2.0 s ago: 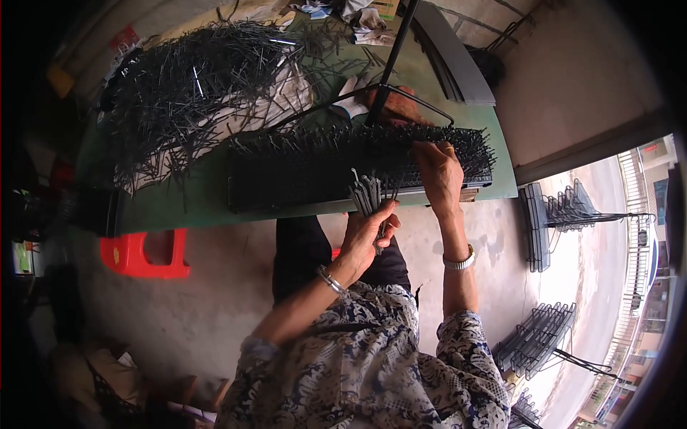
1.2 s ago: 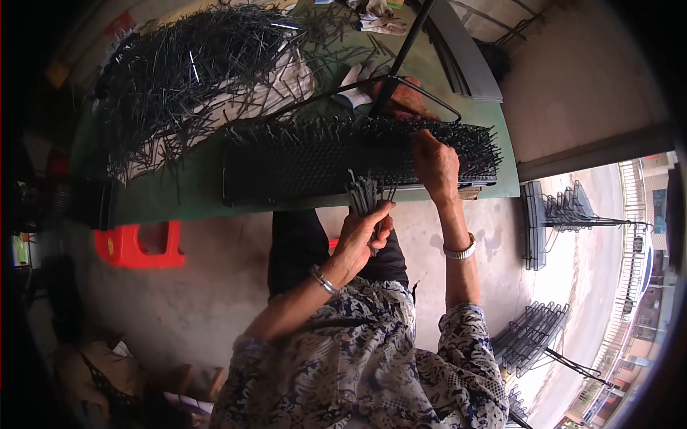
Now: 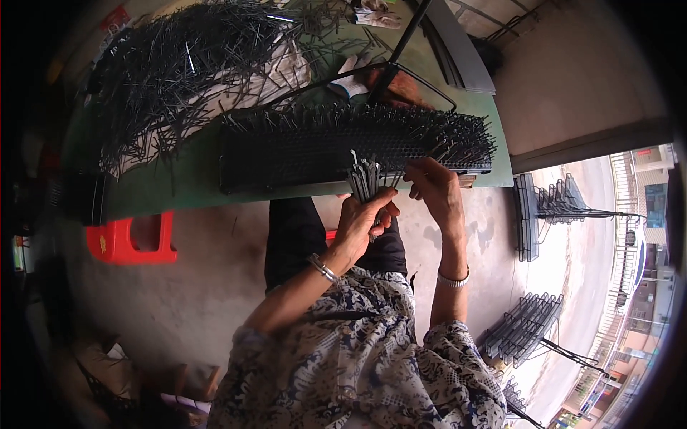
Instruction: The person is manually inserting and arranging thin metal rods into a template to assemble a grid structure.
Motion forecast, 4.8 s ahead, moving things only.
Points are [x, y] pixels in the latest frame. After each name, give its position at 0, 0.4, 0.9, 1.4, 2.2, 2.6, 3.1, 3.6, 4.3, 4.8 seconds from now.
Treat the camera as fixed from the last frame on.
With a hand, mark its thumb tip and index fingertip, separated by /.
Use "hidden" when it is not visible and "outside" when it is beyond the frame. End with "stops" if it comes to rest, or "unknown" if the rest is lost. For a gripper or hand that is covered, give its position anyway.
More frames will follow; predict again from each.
right hand: [417, 164]/[414, 164] [419, 169]/[417, 168] [446, 139]/[447, 140] [435, 141]/[437, 138] [451, 144]/[453, 144] [437, 141]/[436, 144] [423, 170]/[420, 168] [451, 146]/[451, 145] [426, 172]/[423, 169] [467, 157]/[464, 155]

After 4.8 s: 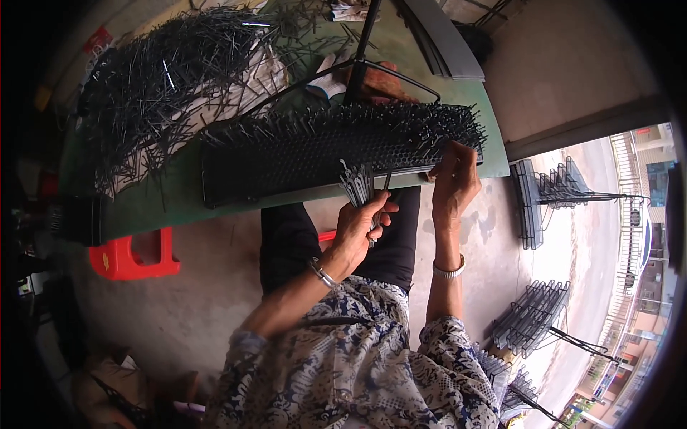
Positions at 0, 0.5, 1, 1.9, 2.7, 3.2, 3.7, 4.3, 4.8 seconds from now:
right hand: [451, 150]/[449, 147] [443, 151]/[442, 146] [426, 144]/[425, 140] [450, 157]/[453, 156] [411, 173]/[408, 173] [452, 158]/[452, 153] [445, 153]/[443, 149] [430, 154]/[429, 151] [409, 164]/[406, 166]

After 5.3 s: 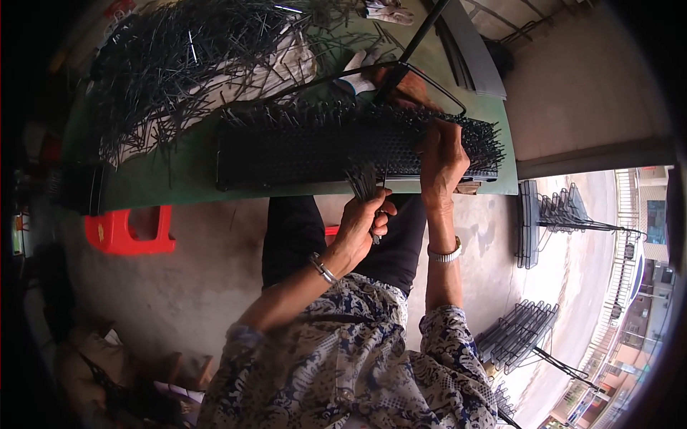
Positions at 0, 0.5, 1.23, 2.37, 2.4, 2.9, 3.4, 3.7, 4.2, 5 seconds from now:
bundle of thin metal rods: [365, 187] [365, 183] [363, 183] [361, 181] [362, 182] [359, 183] stops
left hand: [381, 188]/[387, 195] [383, 185]/[389, 194] [383, 186]/[392, 195] [378, 183]/[389, 193] [378, 183]/[389, 192] [382, 186]/[389, 197] [380, 185]/[379, 195] [376, 183]/[375, 193] [373, 182]/[381, 190] [365, 180]/[376, 191]
right hand: [434, 127]/[434, 124] [428, 119]/[429, 117] [418, 121]/[419, 115] [416, 122]/[417, 120] [413, 121]/[415, 119] [397, 166]/[395, 167] [431, 124]/[432, 125] [413, 123]/[414, 120] [409, 127]/[409, 118] [436, 126]/[431, 126]

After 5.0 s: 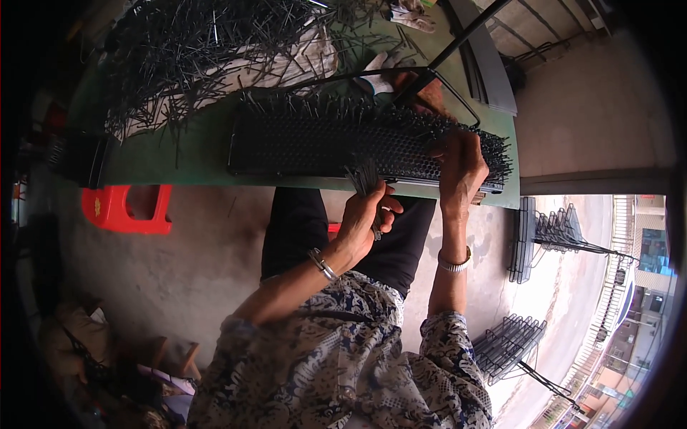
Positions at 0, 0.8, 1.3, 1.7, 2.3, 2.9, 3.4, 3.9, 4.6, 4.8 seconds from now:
left hand: [379, 180]/[387, 192] [381, 184]/[393, 189] [381, 185]/[391, 192] [389, 182]/[399, 193] [403, 191]/[408, 205] [390, 182]/[400, 196] [389, 181]/[401, 191] [386, 180]/[396, 194] [391, 188]/[400, 202] [390, 187]/[399, 202]
right hand: [454, 135]/[449, 135] [456, 134]/[453, 132] [439, 135]/[438, 132] [438, 137]/[437, 131] [415, 175]/[412, 178] [475, 158]/[473, 157] [467, 156]/[465, 155] [463, 150]/[461, 148] [458, 145]/[456, 143] [460, 147]/[458, 143]

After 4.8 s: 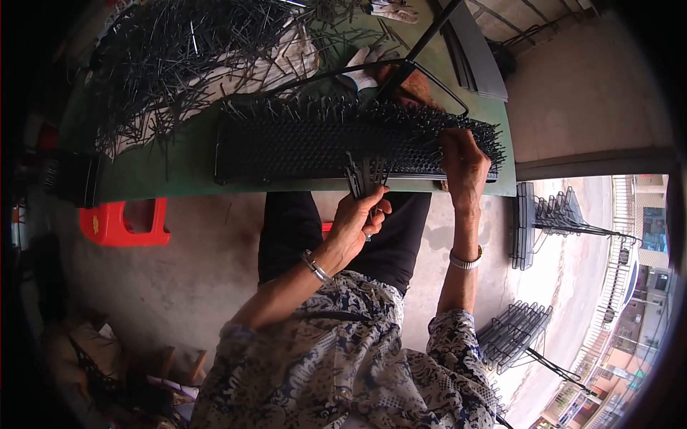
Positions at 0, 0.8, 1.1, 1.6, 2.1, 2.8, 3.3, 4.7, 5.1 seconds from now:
bundle of thin metal rods: [367, 181] [368, 182] [368, 184] [375, 189] [363, 182] [363, 183] [362, 183] [378, 191] [377, 193]
left hand: [379, 185]/[390, 199] [384, 185]/[392, 192] [389, 188]/[396, 197] [397, 194]/[402, 206] [379, 181]/[387, 190] [375, 183]/[387, 188] [378, 184]/[384, 191] [399, 200]/[404, 207] [397, 201]/[403, 208]
right hand: [449, 138]/[446, 134] [433, 140]/[433, 126] [417, 166]/[421, 150] [419, 175]/[417, 181] [467, 169]/[465, 166] [461, 161]/[460, 161] [448, 150]/[447, 147] [418, 176]/[415, 170] [453, 187]/[446, 188]

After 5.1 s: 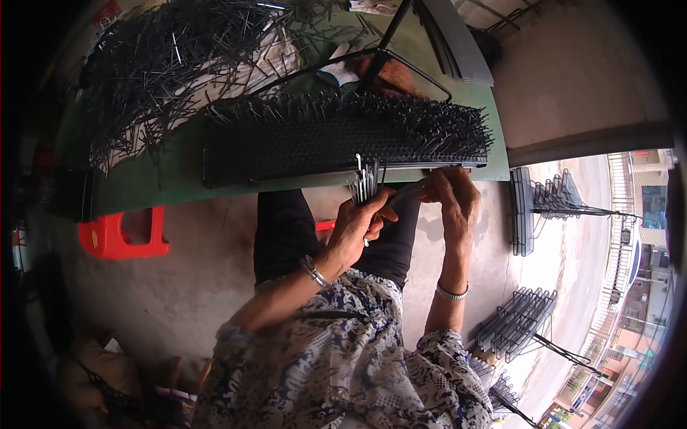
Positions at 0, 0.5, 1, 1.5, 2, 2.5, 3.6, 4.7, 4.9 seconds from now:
bundle of thin metal rods: [364, 186] [355, 183] [357, 184] [358, 184] [362, 182] [365, 187] [356, 183] [352, 179] [352, 179]
thin dark metal rod: [406, 194] [433, 157] [427, 149] hidden hidden hidden hidden hidden hidden
thin dark metal rod: hidden hidden hidden hidden [386, 178] [391, 185] [386, 183] [423, 136] [423, 136]
left hand: [384, 191]/[391, 198] [366, 180]/[375, 184] [369, 184]/[378, 189] [372, 184]/[380, 191] [378, 184]/[387, 196] [384, 194]/[393, 205] [375, 188]/[384, 207] [366, 177]/[377, 190] [366, 179]/[379, 189]
right hand: [440, 173]/[433, 175] [449, 152]/[447, 150] [441, 144]/[437, 142] [436, 147]/[435, 139] [429, 157]/[435, 139] [401, 166]/[396, 176] [399, 164]/[395, 171] [436, 129]/[434, 124] [433, 132]/[433, 126]

